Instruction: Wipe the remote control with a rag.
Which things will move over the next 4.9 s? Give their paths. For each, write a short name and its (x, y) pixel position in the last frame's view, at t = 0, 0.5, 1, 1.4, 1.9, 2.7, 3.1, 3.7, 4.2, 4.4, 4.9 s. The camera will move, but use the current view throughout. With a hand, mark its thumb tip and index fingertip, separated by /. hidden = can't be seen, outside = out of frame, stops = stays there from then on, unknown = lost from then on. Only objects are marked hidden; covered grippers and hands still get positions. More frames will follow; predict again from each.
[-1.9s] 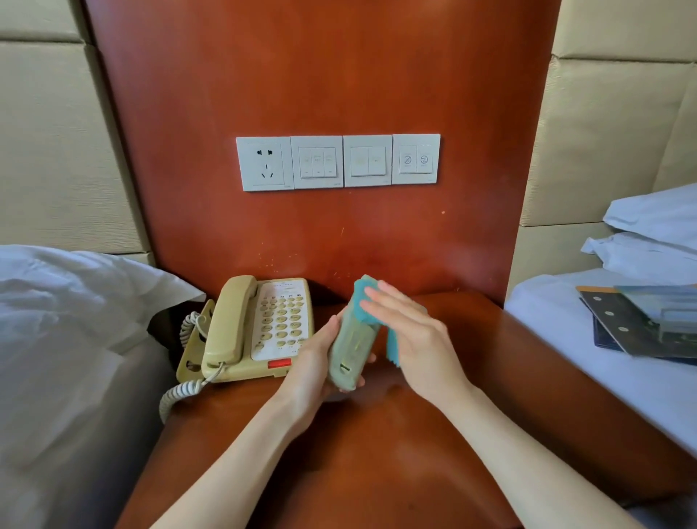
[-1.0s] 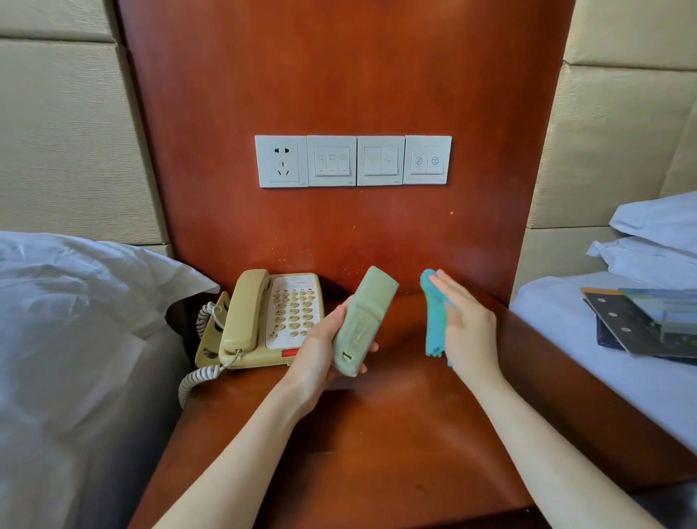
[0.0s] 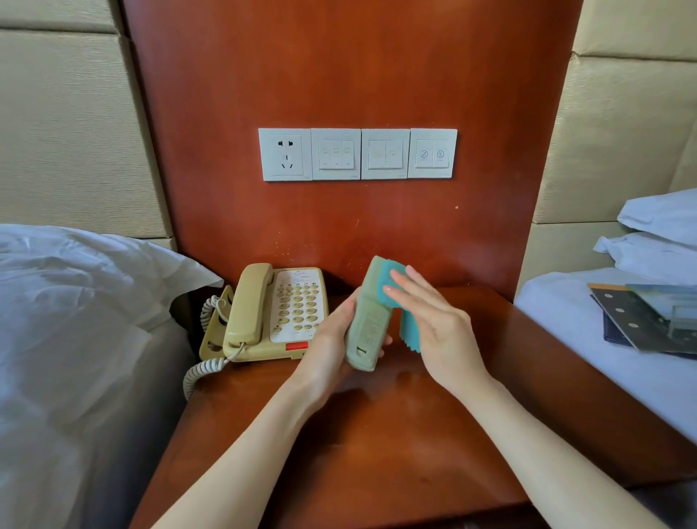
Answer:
pale grey-green remote control: (371, 314) (345, 300) (344, 296) (380, 322) (368, 315) (391, 333) (382, 327) (354, 294) (386, 329) stops
turquoise rag: (401, 300) (380, 321) (372, 338) (416, 310) (396, 331) (423, 325) (412, 321) (363, 338) (413, 323) (413, 322) (419, 322)
left hand: (357, 298)/(383, 285) (327, 290)/(358, 285) (325, 291)/(361, 297) (364, 297)/(398, 298) (356, 297)/(382, 289) (376, 309)/(404, 302) (370, 306)/(397, 298) (335, 296)/(369, 301) (370, 306)/(397, 296) (371, 304)/(401, 301) (371, 306)/(402, 306)
right hand: (409, 314)/(388, 283) (398, 329)/(366, 311) (378, 339)/(344, 326) (423, 303)/(402, 279) (391, 319)/(381, 299) (430, 297)/(419, 280) (406, 303)/(400, 278) (369, 342)/(344, 333) (417, 303)/(405, 282) (418, 302)/(405, 282) (425, 297)/(417, 279)

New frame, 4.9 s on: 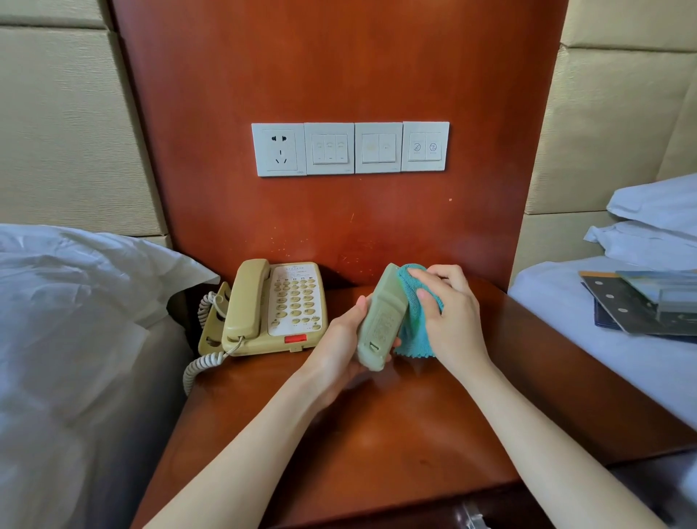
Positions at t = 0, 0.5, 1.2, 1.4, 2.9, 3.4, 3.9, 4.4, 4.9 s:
pale grey-green remote control: (383, 316) (380, 318) (378, 320) (377, 320) (386, 328) (364, 309) (365, 315) (376, 317) (369, 306)
turquoise rag: (415, 312) (413, 317) (410, 319) (410, 317) (421, 314) (396, 323) (390, 324) (401, 320) (384, 319)
left hand: (368, 296)/(398, 296) (364, 295)/(392, 294) (360, 296)/(391, 298) (360, 296)/(390, 296) (371, 303)/(403, 307) (352, 291)/(382, 294) (347, 290)/(380, 297) (357, 293)/(389, 296) (346, 289)/(383, 291)
right hand: (421, 287)/(413, 270) (418, 290)/(410, 272) (411, 298)/(400, 276) (411, 297)/(400, 276) (428, 290)/(411, 274) (392, 310)/(376, 292) (392, 313)/(370, 298) (403, 300)/(386, 284) (389, 310)/(366, 300)

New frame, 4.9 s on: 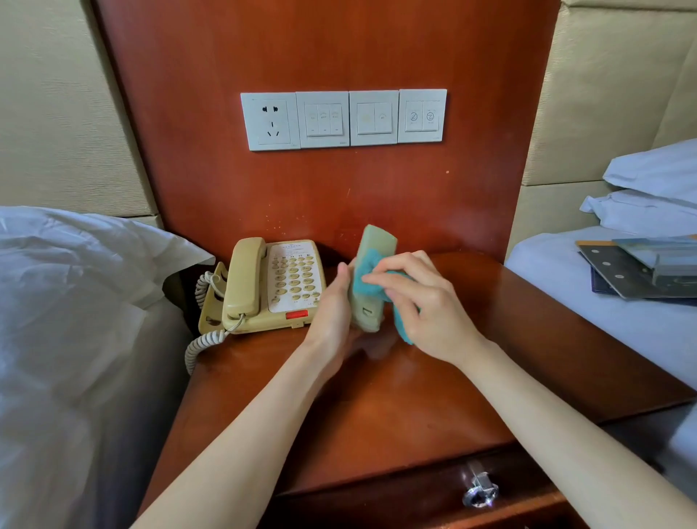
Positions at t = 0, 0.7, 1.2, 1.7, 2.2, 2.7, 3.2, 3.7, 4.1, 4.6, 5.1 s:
pale grey-green remote control: (370, 279) (406, 299) (352, 259) (359, 270) (360, 290) (353, 286) (370, 297) (320, 271) (363, 281) (388, 302) (334, 269)
turquoise rag: (387, 290) (431, 283) (375, 316) (397, 302) (393, 309) (391, 307) (396, 301) (355, 293) (409, 295) (430, 299) (410, 352)
left hand: (346, 263)/(385, 263) (400, 278)/(426, 259) (334, 250)/(349, 230) (343, 264)/(370, 266) (349, 275)/(376, 284) (359, 261)/(380, 272) (358, 276)/(388, 278) (309, 264)/(353, 271) (348, 267)/(381, 269) (373, 272)/(400, 283) (317, 252)/(342, 244)
right hand: (391, 281)/(368, 272) (439, 251)/(426, 231) (367, 309)/(345, 286) (398, 282)/(378, 260) (388, 293)/(364, 276) (389, 291)/(366, 276) (394, 289)/(373, 270) (368, 324)/(337, 319) (418, 271)/(403, 251) (428, 257)/(418, 245) (392, 279)/(375, 284)

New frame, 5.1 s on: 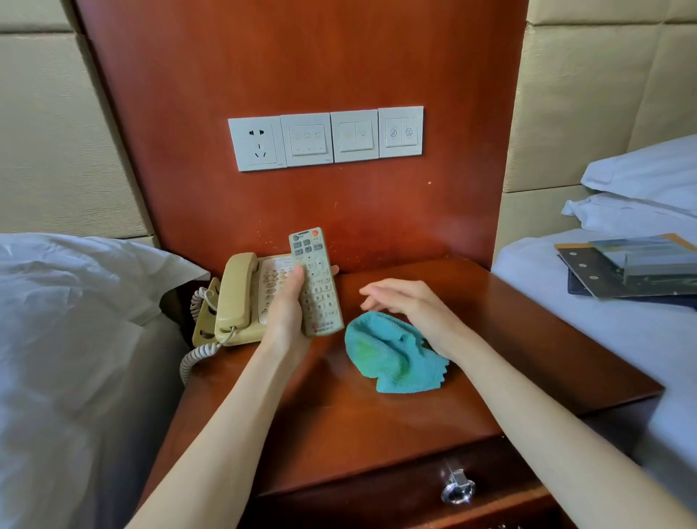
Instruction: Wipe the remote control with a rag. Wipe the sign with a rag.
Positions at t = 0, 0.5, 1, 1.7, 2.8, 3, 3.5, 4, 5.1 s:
pale grey-green remote control: (316, 281) (339, 289) (328, 291) hidden (332, 299) stops
acrylic sign stand with blue card: (644, 256) (644, 256) (644, 256) (644, 256) (637, 259) (635, 260) (499, 222) (353, 234) (319, 239)
left hand: (301, 265)/(325, 258) (327, 272)/(343, 273) (253, 279)/(258, 264) (340, 277)/(357, 278) (638, 277)/(638, 256) (627, 267)/(634, 250) (465, 230)/(479, 223) (309, 245)/(337, 244) (276, 264)/(296, 260)
right hand: (370, 289)/(356, 294) (342, 303)/(331, 293) (337, 289)/(337, 291) (468, 224)/(453, 225) outside outside (572, 237)/(563, 214) (396, 278)/(392, 252) (384, 388)/(355, 335)

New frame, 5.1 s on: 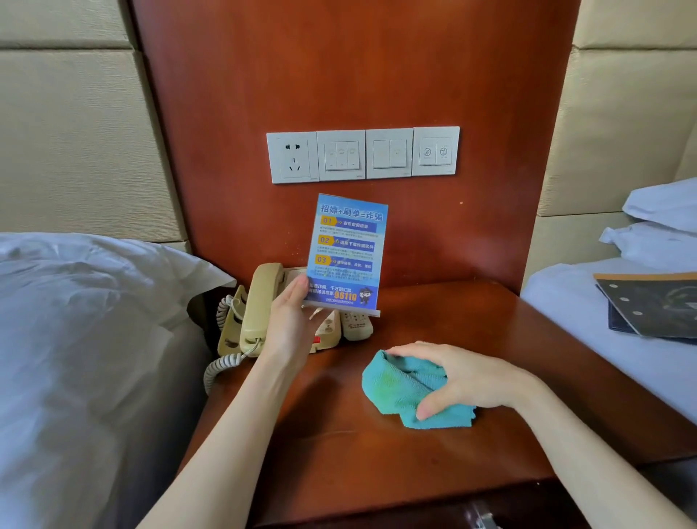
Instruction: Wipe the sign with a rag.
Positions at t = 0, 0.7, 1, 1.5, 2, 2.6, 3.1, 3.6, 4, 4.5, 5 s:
turquoise rag: (412, 389) (396, 266) (365, 299) (392, 281) (424, 269) (389, 281) (379, 328) (416, 319) (405, 319) (413, 296) (406, 336)
acrylic sign stand with blue card: (346, 254) (374, 278) (374, 271) (386, 290) (396, 302) (404, 299) (382, 293) (378, 298) (363, 294) (357, 276) (344, 282)
left hand: (305, 279)/(325, 276) (331, 293)/(353, 295) (326, 291)/(349, 292) (342, 305)/(365, 306) (348, 309)/(374, 311) (360, 308)/(384, 307) (341, 309)/(365, 311) (365, 331)/(369, 310) (356, 319)/(364, 302) (349, 307)/(357, 286) (327, 297)/(337, 288)
right hand: (410, 417)/(381, 357) (408, 293)/(398, 254) (388, 317)/(360, 294) (409, 311)/(389, 271) (437, 296)/(426, 260) (405, 306)/(386, 275) (395, 336)/(367, 330) (425, 313)/(409, 310) (411, 324)/(395, 322) (416, 315)/(400, 305) (402, 324)/(383, 300)

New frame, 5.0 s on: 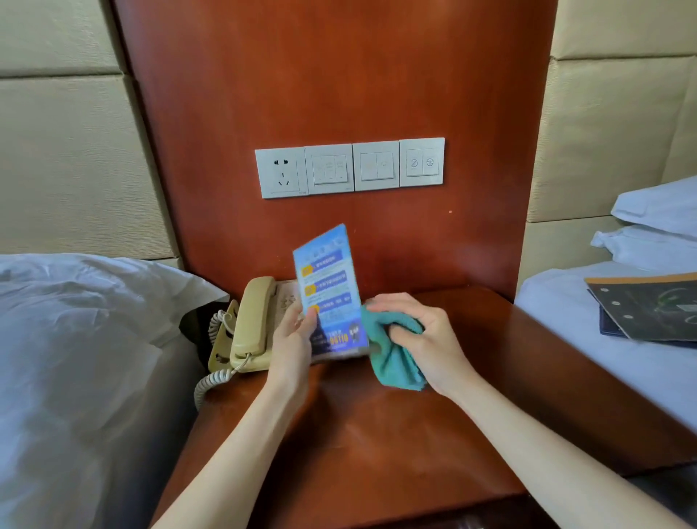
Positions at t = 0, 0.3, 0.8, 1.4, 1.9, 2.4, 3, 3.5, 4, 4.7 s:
turquoise rag: (393, 347) (433, 321) (395, 348) (440, 318) (428, 325) (430, 332) (439, 314) (426, 319) (447, 302) (459, 309)
acrylic sign stand with blue card: (330, 294) (387, 331) (348, 317) (369, 330) (369, 338) (371, 337) (371, 309) (357, 302) (385, 311) (375, 299)
left hand: (315, 310)/(326, 301) (354, 319)/(366, 317) (318, 312)/(325, 316) (339, 312)/(342, 303) (340, 321)/(349, 304) (354, 311)/(351, 307) (308, 289)/(342, 300) (297, 281)/(296, 282) (319, 296)/(314, 301) (331, 296)/(332, 305)
right hand: (389, 335)/(368, 312) (419, 304)/(414, 287) (379, 325)/(387, 313) (431, 284)/(432, 276) (412, 304)/(408, 283) (416, 307)/(411, 300) (438, 291)/(438, 276) (430, 311)/(406, 283) (433, 300)/(435, 284) (463, 280)/(487, 270)

